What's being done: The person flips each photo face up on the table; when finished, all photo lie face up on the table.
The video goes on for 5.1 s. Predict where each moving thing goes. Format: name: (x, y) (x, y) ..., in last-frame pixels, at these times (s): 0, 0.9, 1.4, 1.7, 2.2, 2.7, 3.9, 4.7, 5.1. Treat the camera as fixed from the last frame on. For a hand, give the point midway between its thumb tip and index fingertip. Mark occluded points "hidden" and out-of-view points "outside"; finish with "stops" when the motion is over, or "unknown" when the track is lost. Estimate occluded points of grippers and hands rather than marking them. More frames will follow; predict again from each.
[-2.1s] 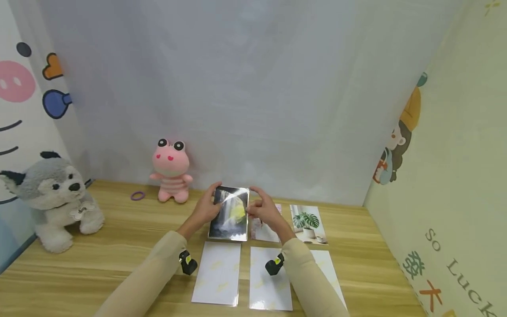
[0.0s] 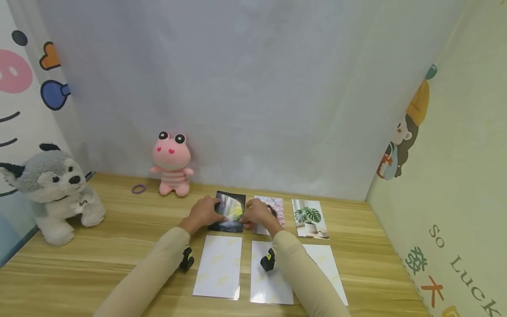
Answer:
aurora photo: (326, 270) (326, 270) (326, 270) (326, 270) (326, 270) (326, 270) (322, 272) (320, 253) (320, 242)
left hand: (222, 207) (223, 202) (253, 214) (280, 238) (306, 272) (310, 281) (315, 280) (332, 257) (322, 247)
right hand: (241, 210) (258, 200) (293, 213) (306, 224) (319, 240) (320, 242) (326, 236) (330, 223) (330, 221)

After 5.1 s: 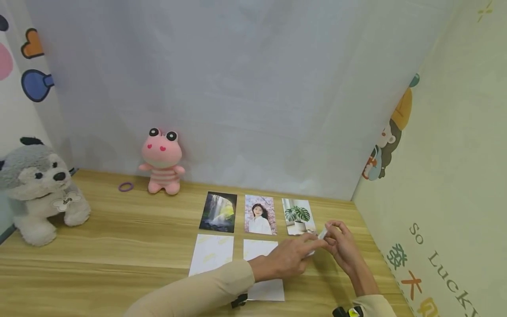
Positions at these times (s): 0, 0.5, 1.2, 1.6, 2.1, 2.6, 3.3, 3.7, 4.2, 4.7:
aurora photo: (318, 240) (318, 239) (314, 230) (313, 231) (315, 234) (309, 250) (305, 256) (307, 255) (309, 258) (315, 259)
left hand: (311, 244) (308, 235) (307, 218) (306, 217) (310, 220) (306, 218) (295, 225) (295, 223) (296, 228) (297, 251)
right hand: (319, 220) (320, 219) (316, 227) (315, 229) (315, 230) (314, 230) (316, 230) (317, 240) (319, 245) (324, 245)

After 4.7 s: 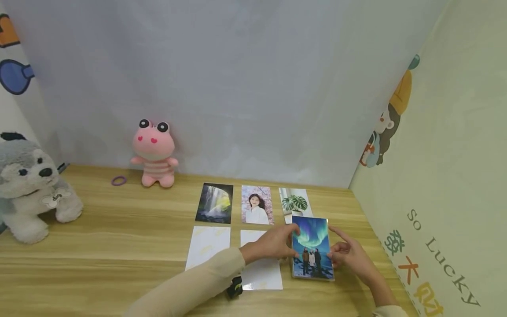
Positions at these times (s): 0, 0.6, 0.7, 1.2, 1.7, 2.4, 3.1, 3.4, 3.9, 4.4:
aurora photo: (312, 248) (311, 254) (312, 255) (310, 256) (311, 256) (311, 258) (306, 261) stops
left hand: (294, 241) (292, 249) (292, 250) (292, 252) (294, 252) (297, 247) (255, 249) (249, 258) stops
right hand: (322, 234) (316, 240) (316, 240) (314, 244) (313, 244) (316, 237) (286, 225) (272, 226) (265, 227) (267, 221)

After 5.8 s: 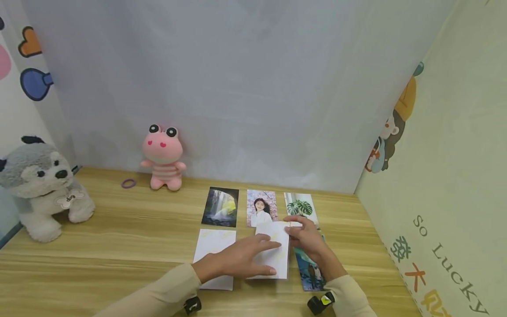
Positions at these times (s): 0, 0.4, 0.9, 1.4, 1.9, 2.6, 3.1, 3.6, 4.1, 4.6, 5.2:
parrot photo: (269, 250) (274, 239) (278, 229) (277, 227) (275, 227) (268, 220) (265, 216) (269, 221) (270, 232) (271, 243) (272, 238)
left hand: (274, 251) (283, 245) (282, 233) (276, 225) (271, 218) (259, 201) (251, 197) (251, 200) (255, 209) stops
right hand: (280, 220) (285, 213) (287, 207) (287, 204) (287, 203) (285, 212) (281, 211) (283, 215) (285, 214) (283, 216) (286, 221)

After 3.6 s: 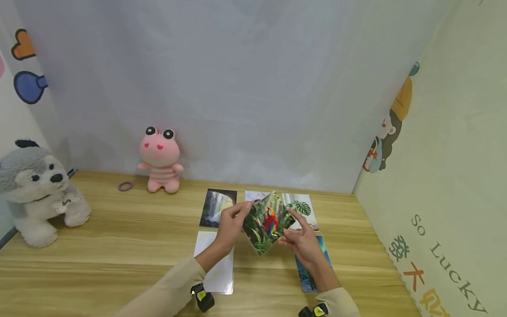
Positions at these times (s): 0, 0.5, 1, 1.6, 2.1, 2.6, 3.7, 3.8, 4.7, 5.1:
parrot photo: (268, 223) (269, 234) (270, 244) (270, 240) (270, 240) (269, 242) (267, 260) stops
left hand: (250, 201) (254, 211) (256, 212) (253, 213) (252, 213) (255, 229) (252, 254) stops
right hand: (282, 216) (283, 215) (282, 217) (284, 222) (284, 230) (283, 234) (276, 248) (276, 248) (274, 248) (275, 242)

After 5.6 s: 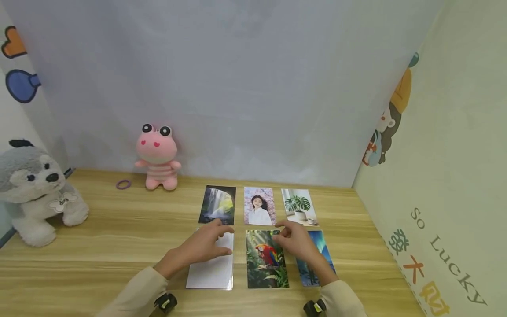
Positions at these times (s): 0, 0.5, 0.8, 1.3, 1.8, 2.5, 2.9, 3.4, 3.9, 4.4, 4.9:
photo with white back: (212, 262) (212, 262) (212, 262) (212, 262) (213, 257) (213, 257) (220, 251) (226, 235) (229, 231) (231, 231) (230, 227)
left hand: (232, 237) (212, 252) (208, 263) (208, 263) (207, 263) (208, 262) (218, 254) (234, 244) (237, 239) (237, 237) (234, 226)
right hand: (269, 227) (243, 223) (231, 226) (227, 228) (226, 219) (225, 225) (231, 219) (238, 208) (240, 204) (240, 203) (240, 199)

